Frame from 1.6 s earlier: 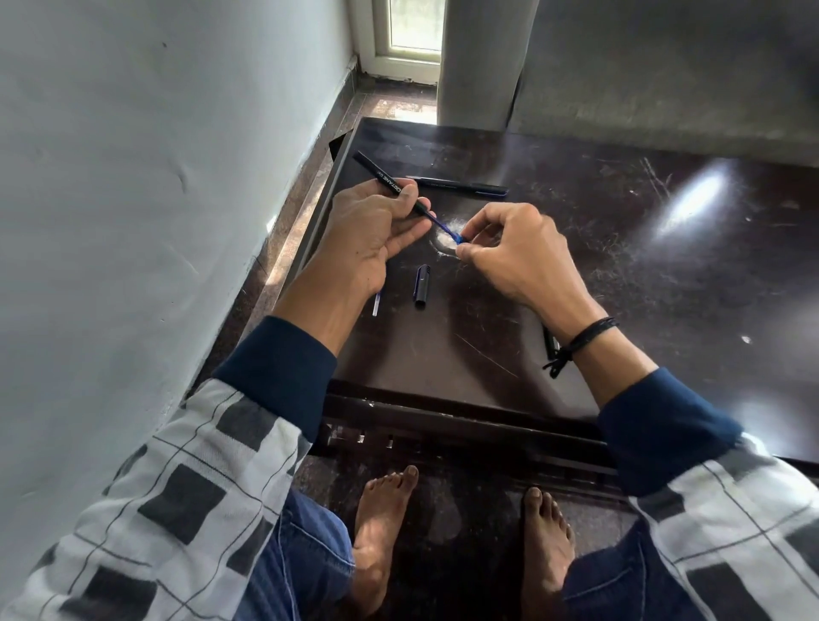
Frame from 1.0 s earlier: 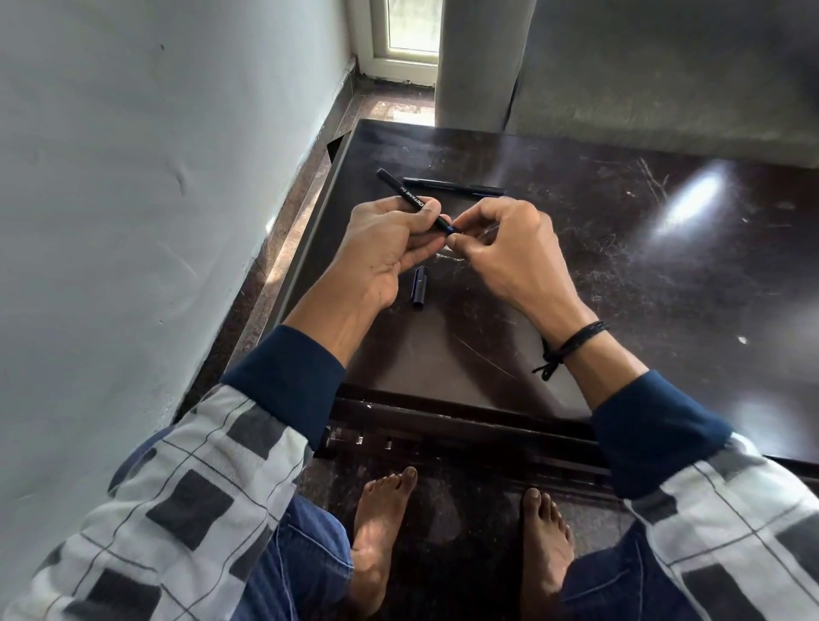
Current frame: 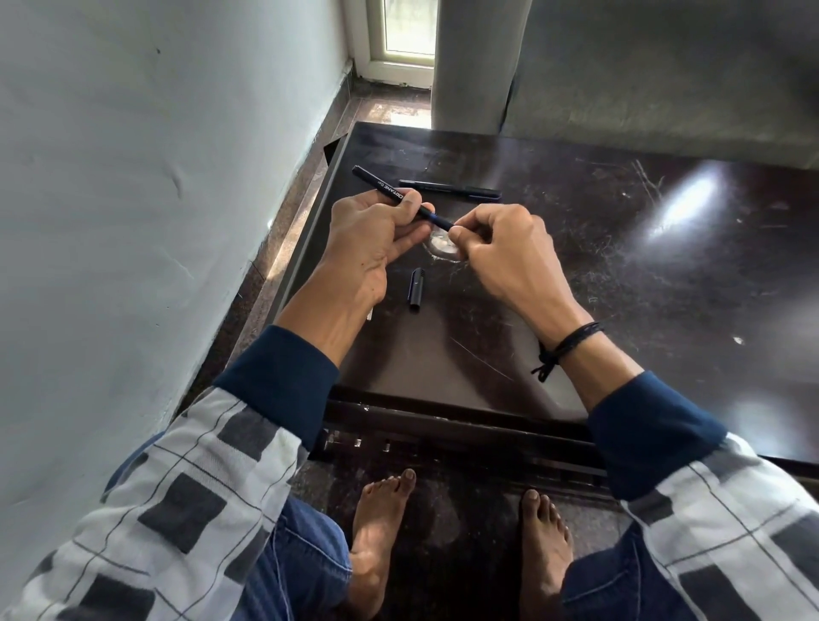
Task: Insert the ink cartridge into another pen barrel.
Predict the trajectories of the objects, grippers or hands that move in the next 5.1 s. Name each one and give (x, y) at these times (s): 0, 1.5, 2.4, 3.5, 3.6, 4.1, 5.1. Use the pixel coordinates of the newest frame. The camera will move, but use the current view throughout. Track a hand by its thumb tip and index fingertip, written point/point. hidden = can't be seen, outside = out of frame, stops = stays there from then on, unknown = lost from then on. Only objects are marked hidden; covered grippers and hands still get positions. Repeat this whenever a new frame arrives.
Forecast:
black pen barrel: (393, 193) (397, 197) (401, 198) (400, 200) (403, 201) stops
right hand: (454, 228)/(453, 240) (446, 229)/(447, 233) (444, 230)/(455, 235) (445, 228)/(454, 236) (438, 231)/(455, 231) (443, 233)/(456, 238) (446, 229)/(453, 241)

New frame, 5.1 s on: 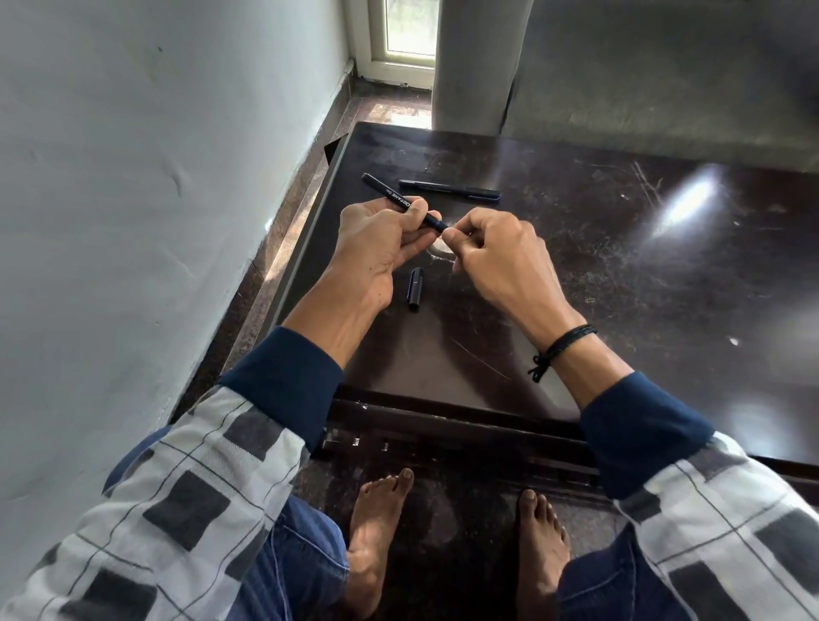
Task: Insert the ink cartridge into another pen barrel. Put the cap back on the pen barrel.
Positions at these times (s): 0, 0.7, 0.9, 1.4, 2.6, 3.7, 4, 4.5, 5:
black pen barrel: (404, 204) (403, 203) (407, 204) (406, 203) (409, 206) (364, 179) (368, 181) (372, 183) (381, 187)
black pen cap: (415, 289) (415, 289) (415, 289) (415, 289) (415, 289) (425, 297) (427, 276) (452, 228) (451, 228)
left hand: (422, 212)/(425, 213) (422, 210)/(426, 212) (424, 214)/(427, 214) (422, 210)/(426, 211) (425, 213)/(427, 214) (377, 179)/(378, 175) (379, 181)/(380, 177) (383, 182)/(385, 178) (396, 187)/(399, 184)
right hand: (445, 228)/(452, 241) (442, 229)/(451, 239) (445, 231)/(455, 241) (437, 230)/(453, 235) (444, 238)/(446, 246) (439, 292)/(419, 284) (437, 276)/(433, 268) (458, 240)/(463, 230) (456, 239)/(463, 230)

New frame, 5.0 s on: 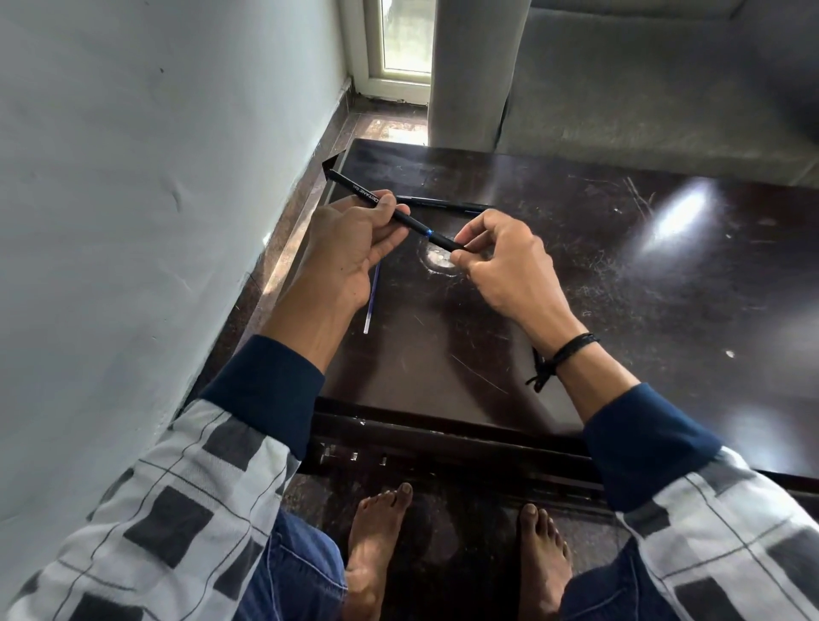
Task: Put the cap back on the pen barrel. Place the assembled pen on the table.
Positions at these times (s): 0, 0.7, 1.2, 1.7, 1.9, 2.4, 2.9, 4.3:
black pen barrel: (379, 204) (396, 210) (400, 215) (402, 226) (402, 227) (416, 215) (455, 210) (451, 212)
black pen cap: (448, 243) (443, 242) (444, 240) (445, 249) (445, 248) (461, 233) (496, 216) (489, 216)
black pen with blue tip: (525, 275) (525, 275) (525, 275) (525, 275) (525, 275) (525, 275) (525, 275) (538, 320)
left hand: (393, 203)/(396, 200) (410, 213)/(412, 211) (416, 217)/(415, 218) (419, 231)/(420, 232) (420, 229)/(420, 230) (385, 202)/(363, 191) (404, 218)/(402, 201) (419, 243)/(391, 210)
right hand: (453, 253)/(460, 244) (442, 252)/(454, 243) (445, 253)/(456, 245) (451, 261)/(459, 255) (450, 258)/(458, 253) (463, 245)/(475, 233) (514, 220)/(516, 210) (521, 286)/(525, 282)

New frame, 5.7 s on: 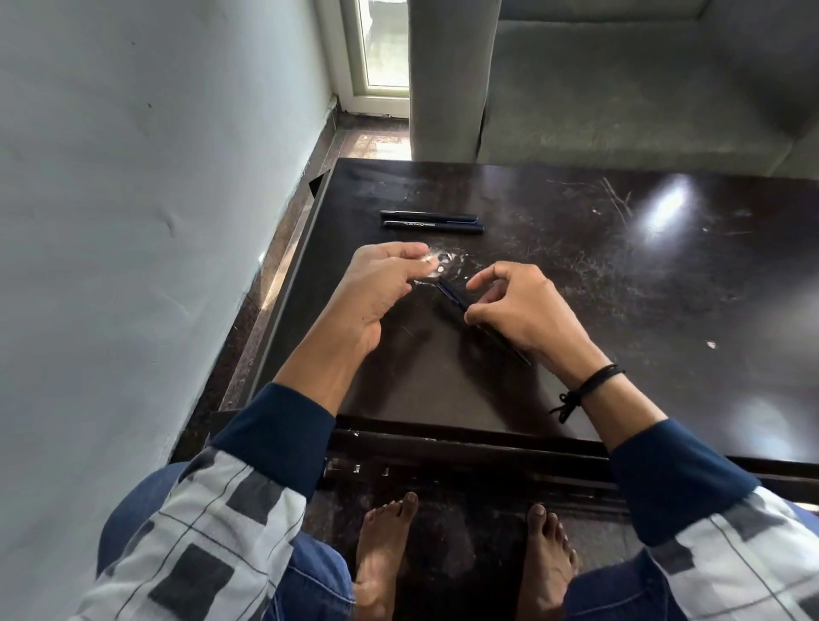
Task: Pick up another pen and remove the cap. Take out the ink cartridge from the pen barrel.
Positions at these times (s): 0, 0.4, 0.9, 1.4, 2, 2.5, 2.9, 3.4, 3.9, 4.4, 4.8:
black pen with blue tip: (485, 324) (463, 285) (470, 288) (463, 287) (478, 276) (474, 305) (459, 309) (429, 254) (420, 251) stops
black pen cap: (449, 293) (435, 268) (438, 272) (432, 270) (408, 273) (412, 287) (415, 299) (420, 314) stops
left hand: (437, 261)/(431, 248) (446, 270)/(437, 262) (446, 274)/(439, 265) (441, 272)/(436, 262) (413, 281)/(411, 268) (461, 277)/(434, 284) (483, 307)/(464, 295) (423, 247)/(411, 231) (429, 245)/(431, 248) (431, 245)/(434, 248) (426, 246)/(429, 253)
right hand: (470, 316)/(471, 295) (452, 288)/(453, 281) (457, 285)/(457, 281) (450, 282)/(451, 274) (469, 274)/(470, 280) (470, 269)/(474, 273) (467, 266)/(465, 280) (466, 271)/(465, 270) (454, 281)/(447, 276) (455, 283)/(455, 283) (444, 284)/(452, 281)

